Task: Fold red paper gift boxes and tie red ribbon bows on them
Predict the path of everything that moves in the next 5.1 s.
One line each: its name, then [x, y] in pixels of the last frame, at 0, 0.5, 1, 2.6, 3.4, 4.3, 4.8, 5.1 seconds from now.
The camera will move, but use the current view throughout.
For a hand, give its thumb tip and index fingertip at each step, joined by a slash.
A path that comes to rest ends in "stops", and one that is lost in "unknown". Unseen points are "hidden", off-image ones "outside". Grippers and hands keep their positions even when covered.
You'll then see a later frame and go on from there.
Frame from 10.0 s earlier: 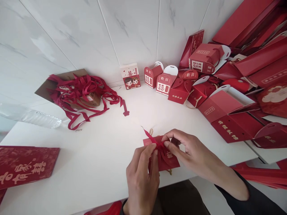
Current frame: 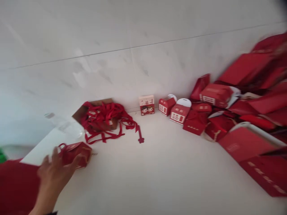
red gift box with rounded flaps: [180, 112] [180, 112] [173, 120] [163, 176] [158, 182] [155, 183] [162, 187] [157, 186]
red satin ribbon: hidden hidden hidden [239, 185] [243, 187] [248, 196] [251, 201] [252, 203]

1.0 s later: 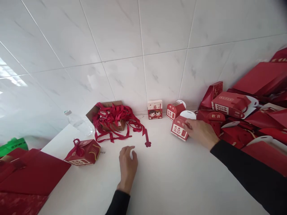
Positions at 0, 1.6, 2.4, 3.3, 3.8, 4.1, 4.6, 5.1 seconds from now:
red gift box with rounded flaps: [182, 127] [170, 184] [164, 190] [162, 190] [170, 195] [165, 193] [167, 197] [168, 197]
red satin ribbon: hidden [257, 203] [262, 207] outside outside outside outside outside
left hand: [132, 150]/[134, 147] outside/[214, 207] [162, 196]/[164, 182] [189, 213]/[195, 213] [181, 210]/[187, 211] [175, 210]/outside [185, 214]/outside [176, 209]/[179, 200]
right hand: [181, 123]/[185, 129] [231, 158]/[224, 163] [193, 212]/[178, 185] outside/[177, 171] [193, 205]/[193, 209] [194, 199]/outside [191, 193]/outside [187, 191]/[195, 213]

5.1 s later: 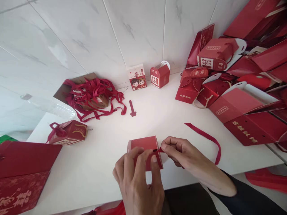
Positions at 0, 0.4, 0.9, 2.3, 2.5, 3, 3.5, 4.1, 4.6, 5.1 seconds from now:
red gift box with rounded flaps: [145, 151] [146, 152] [147, 154] [141, 157] [142, 157] [144, 157] [147, 156] [147, 156] [154, 156] [153, 156]
red satin ribbon: [219, 153] [217, 153] [215, 153] [193, 145] [193, 145] [193, 145] [147, 154] [149, 151] [153, 153] [155, 148]
left hand: [149, 157]/[152, 151] [148, 154]/[152, 155] [148, 155]/[152, 155] [128, 159]/[126, 151] [127, 158]/[131, 153] [129, 154]/[132, 157] [100, 164]/[101, 168] [126, 161]/[129, 153] [132, 152]/[138, 157] [136, 151]/[143, 153]
right hand: [159, 143]/[165, 156] [156, 146]/[161, 156] [159, 141]/[158, 144] [138, 148]/[139, 155] [138, 148]/[139, 155] [138, 147]/[140, 155] [157, 136]/[156, 134] [161, 151]/[163, 157] [167, 148]/[162, 144] [166, 145]/[163, 141]

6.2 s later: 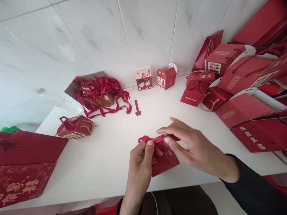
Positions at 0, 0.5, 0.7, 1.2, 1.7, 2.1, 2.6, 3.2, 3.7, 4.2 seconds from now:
red satin ribbon: [157, 140] [152, 143] [154, 143] [155, 145] [160, 146] [160, 152] [159, 154] [158, 151] [149, 143] [155, 144]
left hand: [153, 140]/[162, 150] [155, 147]/[159, 149] [155, 147]/[160, 144] [152, 148]/[157, 148] [153, 150]/[157, 146] [144, 157]/[143, 159] [128, 155]/[139, 151] [149, 157]/[150, 150] [151, 147]/[151, 142] [157, 155]/[155, 140]
right hand: [167, 139]/[157, 135] [163, 139]/[159, 148] [160, 142]/[157, 147] [161, 141]/[157, 142] [166, 132]/[165, 141] [175, 146]/[194, 150] [179, 142]/[184, 147] [166, 141]/[167, 148] [156, 158]/[151, 154] [157, 149]/[155, 152]

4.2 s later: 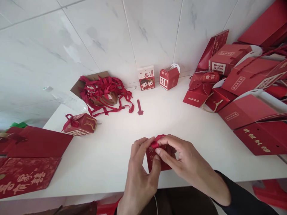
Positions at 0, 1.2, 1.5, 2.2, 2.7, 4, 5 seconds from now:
red gift box with rounded flaps: [160, 156] [163, 162] [163, 159] [165, 159] [167, 157] [164, 157] [164, 154]
red satin ribbon: [157, 143] [156, 147] [157, 145] [157, 144] [157, 144] [161, 147] [163, 149]
left hand: [158, 154]/[157, 139] [155, 144]/[152, 143] [160, 150]/[159, 140] [166, 154]/[171, 154] [161, 145]/[161, 161] [156, 150]/[162, 147] [152, 159]/[157, 157]
right hand: [158, 147]/[156, 150] [160, 148]/[151, 147] [163, 143]/[159, 147] [162, 148]/[152, 148] [163, 143]/[160, 147] [164, 148]/[156, 144] [171, 139]/[169, 141]

